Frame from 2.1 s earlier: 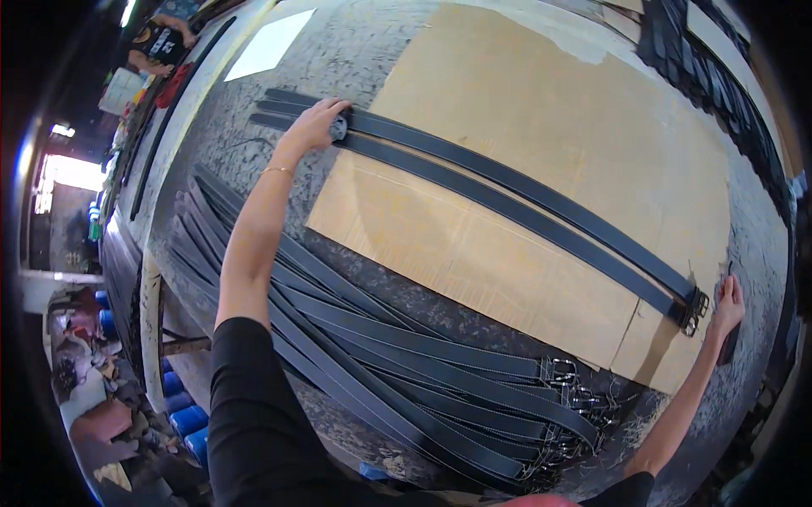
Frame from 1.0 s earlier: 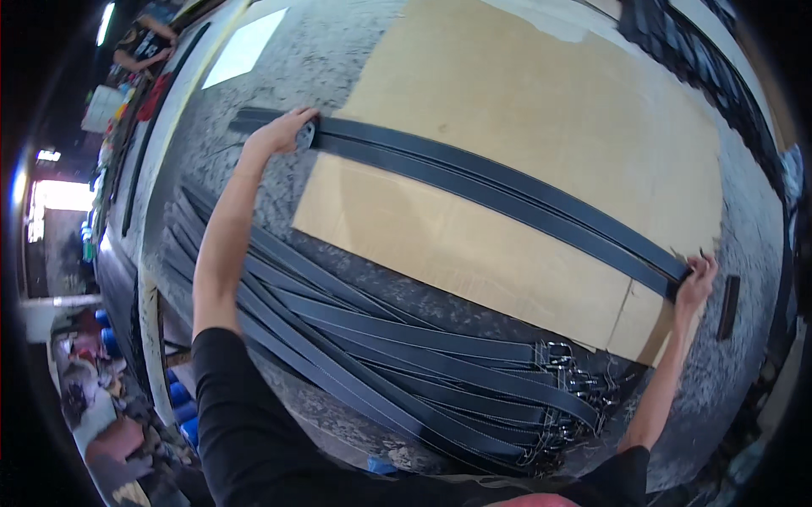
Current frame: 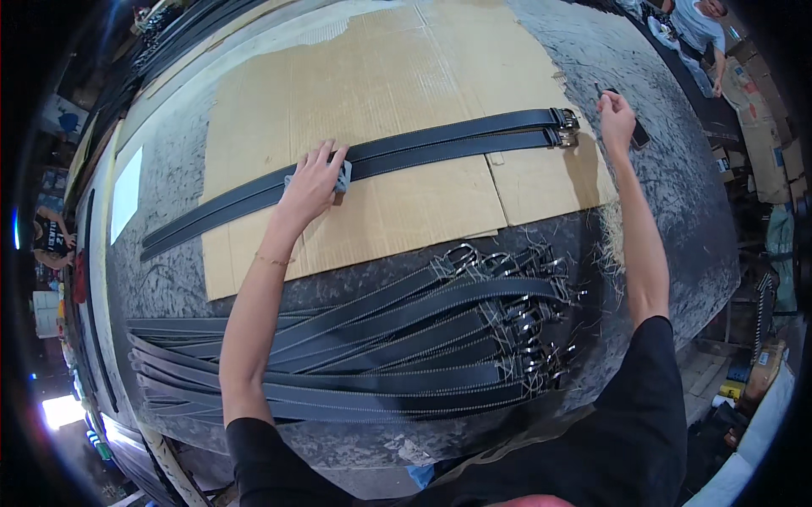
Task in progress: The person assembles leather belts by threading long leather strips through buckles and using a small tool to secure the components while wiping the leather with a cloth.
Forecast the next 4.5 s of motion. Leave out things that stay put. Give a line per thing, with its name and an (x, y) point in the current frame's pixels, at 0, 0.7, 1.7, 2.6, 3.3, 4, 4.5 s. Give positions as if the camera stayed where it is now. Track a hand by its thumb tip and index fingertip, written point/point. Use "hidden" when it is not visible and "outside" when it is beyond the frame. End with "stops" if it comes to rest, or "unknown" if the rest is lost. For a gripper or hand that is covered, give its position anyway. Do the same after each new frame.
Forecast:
grey cloth: (341, 179) (420, 232) (544, 150) hidden (516, 394) (576, 390) (557, 408)
small green stick tool with glowing tip: (599, 90) (680, 194) (696, 222) (708, 241) (683, 336) (672, 344) (670, 351)
black leather belt with buckle: hidden hidden hidden hidden (463, 410) (498, 410) (492, 407)
left hand: (329, 190)/(345, 147) (403, 241)/(414, 214) (537, 159)/(548, 134) (514, 374)/(498, 355) (569, 388)/(571, 375) (588, 385)/(585, 371) (570, 395)/(566, 398)
right hand: (605, 97)/(603, 94) (689, 196)/(686, 186) (700, 232)/(700, 224) (706, 256)/(706, 242) (683, 344)/(686, 334) (672, 352)/(674, 345) (668, 352)/(671, 351)

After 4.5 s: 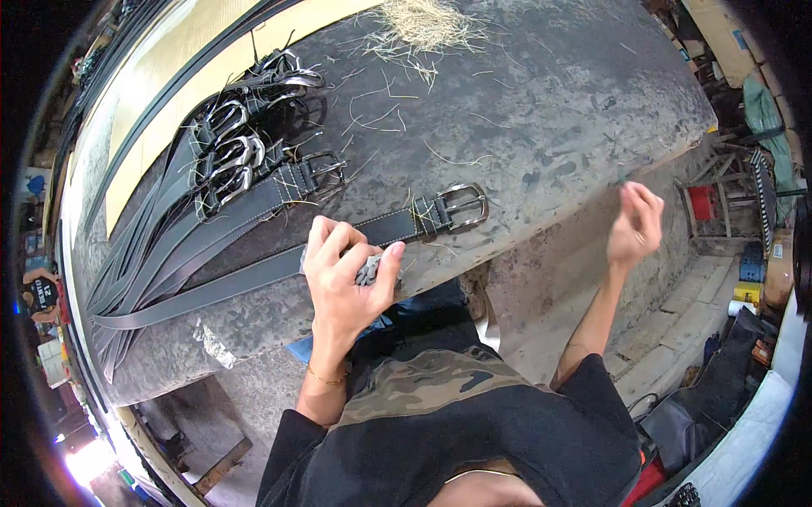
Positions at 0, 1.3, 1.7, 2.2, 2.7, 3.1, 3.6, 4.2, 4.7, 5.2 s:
grey cloth: (368, 269) (337, 258) (337, 254) (337, 253) (336, 253) (307, 266) (307, 221) (330, 228) (331, 233) (326, 239)
small green stick tool with glowing tip: (623, 185) (455, 188) (454, 188) (447, 197) (446, 196) (456, 183) (480, 162) (476, 159) (482, 161) (461, 215)
left hand: (391, 244)/(380, 248) (431, 226)/(426, 217) (426, 221)/(422, 210) (432, 229)/(427, 217) (428, 234)/(422, 223) (397, 251)/(394, 243) (387, 198)/(401, 163) (415, 226)/(418, 216) (437, 236)/(432, 196) (420, 245)/(414, 234)
right hand: (622, 189)/(625, 183) (472, 187)/(465, 179) (469, 186)/(464, 180) (462, 196)/(457, 186) (462, 195)/(457, 185) (472, 182)/(465, 175) (492, 162)/(487, 155) (489, 161)/(485, 152) (496, 167)/(494, 160) (476, 216)/(477, 209)

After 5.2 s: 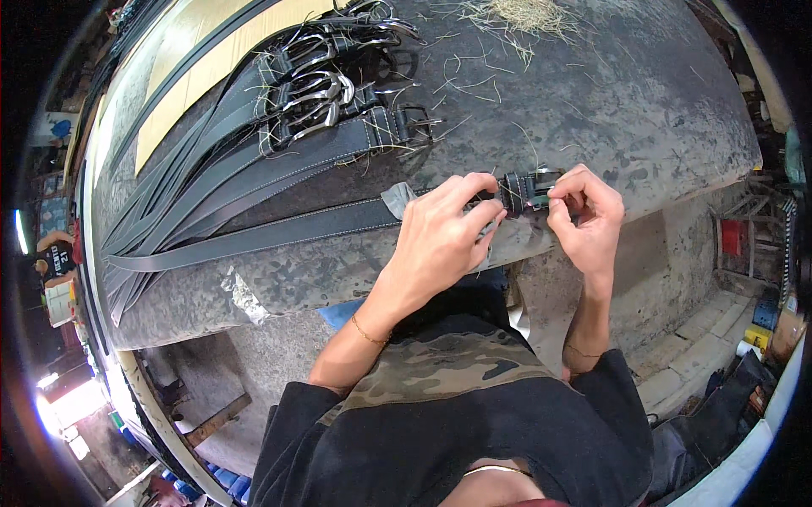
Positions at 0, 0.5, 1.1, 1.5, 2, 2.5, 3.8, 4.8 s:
grey cloth: (398, 199) (397, 202) (398, 208) (400, 211) (397, 214) (393, 218) (393, 222) (365, 44)
small green stick tool with glowing tip: (539, 199) (537, 200) (521, 161) (508, 176) (511, 174) (513, 171) (515, 194) (552, 144)
black leather belt with buckle: (324, 223) (323, 224) (318, 224) (317, 225) (317, 225) (317, 225) (316, 227) (348, 221)
left hand: (496, 222)/(494, 210) (492, 218)/(490, 209) (485, 224)/(500, 206) (486, 235)/(496, 209) (479, 235)/(495, 211) (474, 233)/(487, 209) (474, 236)/(486, 220) (482, 46)/(482, 37)
right hand: (553, 203)/(557, 197) (551, 203)/(556, 198) (536, 160)/(533, 150) (523, 172)/(515, 163) (524, 171)/(517, 162) (527, 169)/(521, 159) (531, 191)/(524, 182) (567, 155)/(564, 137)

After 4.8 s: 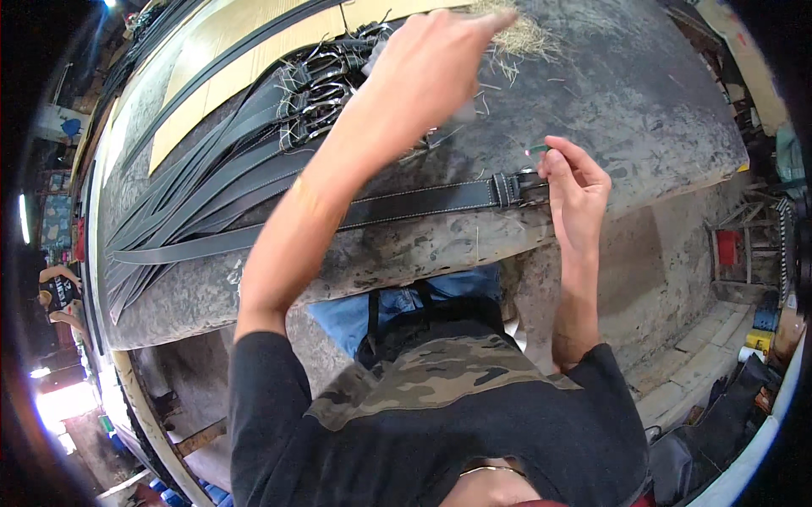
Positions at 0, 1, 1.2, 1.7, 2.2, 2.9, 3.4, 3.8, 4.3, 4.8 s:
grey cloth: (377, 61) (378, 188) (381, 219) (402, 209) (405, 214) (404, 214) (407, 216) stops
small green stick tool with glowing tip: (538, 148) (674, 196) (654, 199) (588, 155) (526, 188) (531, 185) (533, 169) (534, 164) (520, 172) (504, 190)
black leather belt with buckle: (355, 213) (324, 208) (331, 222) (342, 221) (344, 219) (346, 218) (343, 219) stops
left hand: (473, 63)/(474, 56) (478, 207)/(464, 194) (483, 236)/(472, 213) (507, 203)/(499, 184) (501, 216)/(502, 209) (498, 214)/(498, 206) (494, 223)/(499, 212) (495, 213)/(497, 203) (494, 228)/(501, 214) (489, 236)/(499, 222)
right hand: (552, 157)/(548, 141) (675, 207)/(678, 198) (656, 204)/(658, 199) (602, 168)/(601, 151) (540, 190)/(539, 183) (544, 187)/(543, 181) (546, 170)/(542, 163) (547, 169)/(545, 159) (535, 173)/(532, 165) (522, 189)/(515, 181)

